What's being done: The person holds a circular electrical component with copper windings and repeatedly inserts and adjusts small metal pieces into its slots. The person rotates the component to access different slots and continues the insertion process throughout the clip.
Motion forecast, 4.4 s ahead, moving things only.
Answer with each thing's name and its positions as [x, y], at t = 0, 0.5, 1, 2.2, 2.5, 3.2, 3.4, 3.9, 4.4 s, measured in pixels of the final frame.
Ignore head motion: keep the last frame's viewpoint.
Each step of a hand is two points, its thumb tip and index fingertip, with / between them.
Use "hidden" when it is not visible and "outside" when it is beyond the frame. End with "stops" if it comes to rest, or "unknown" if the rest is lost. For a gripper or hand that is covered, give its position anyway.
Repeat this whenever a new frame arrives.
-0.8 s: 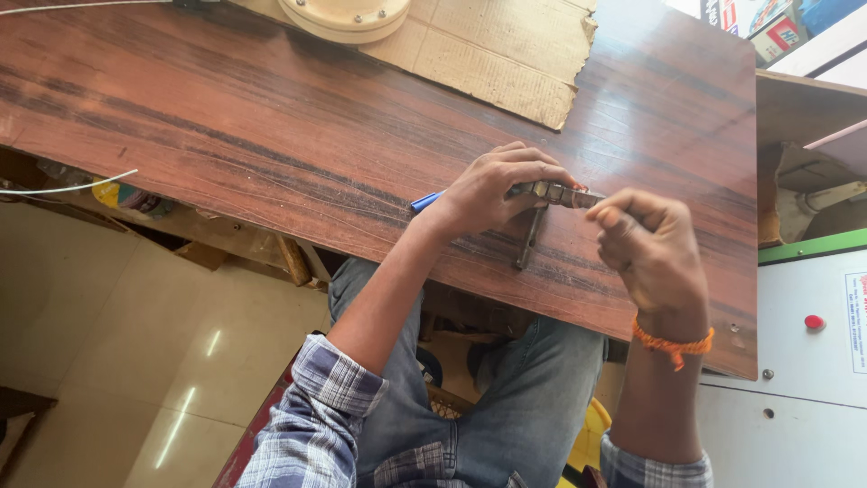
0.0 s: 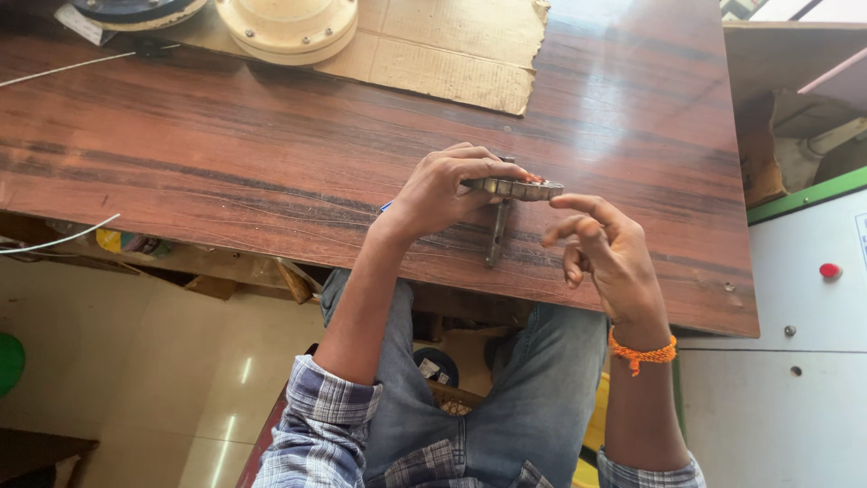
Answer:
left hand: [502, 197]/[524, 168] [498, 199]/[520, 167] [502, 199]/[525, 168] [500, 201]/[524, 147] [496, 237]/[511, 227] [500, 211]/[498, 214] [511, 212]/[508, 212] [533, 213]/[524, 196] [513, 204]/[539, 164]
right hand: [587, 220]/[559, 206] [507, 223]/[540, 189] [523, 224]/[527, 204] [527, 238]/[521, 209] [525, 273]/[518, 251] [524, 160]/[521, 155] [531, 154]/[529, 150] [551, 150]/[549, 146] [546, 187]/[544, 183]

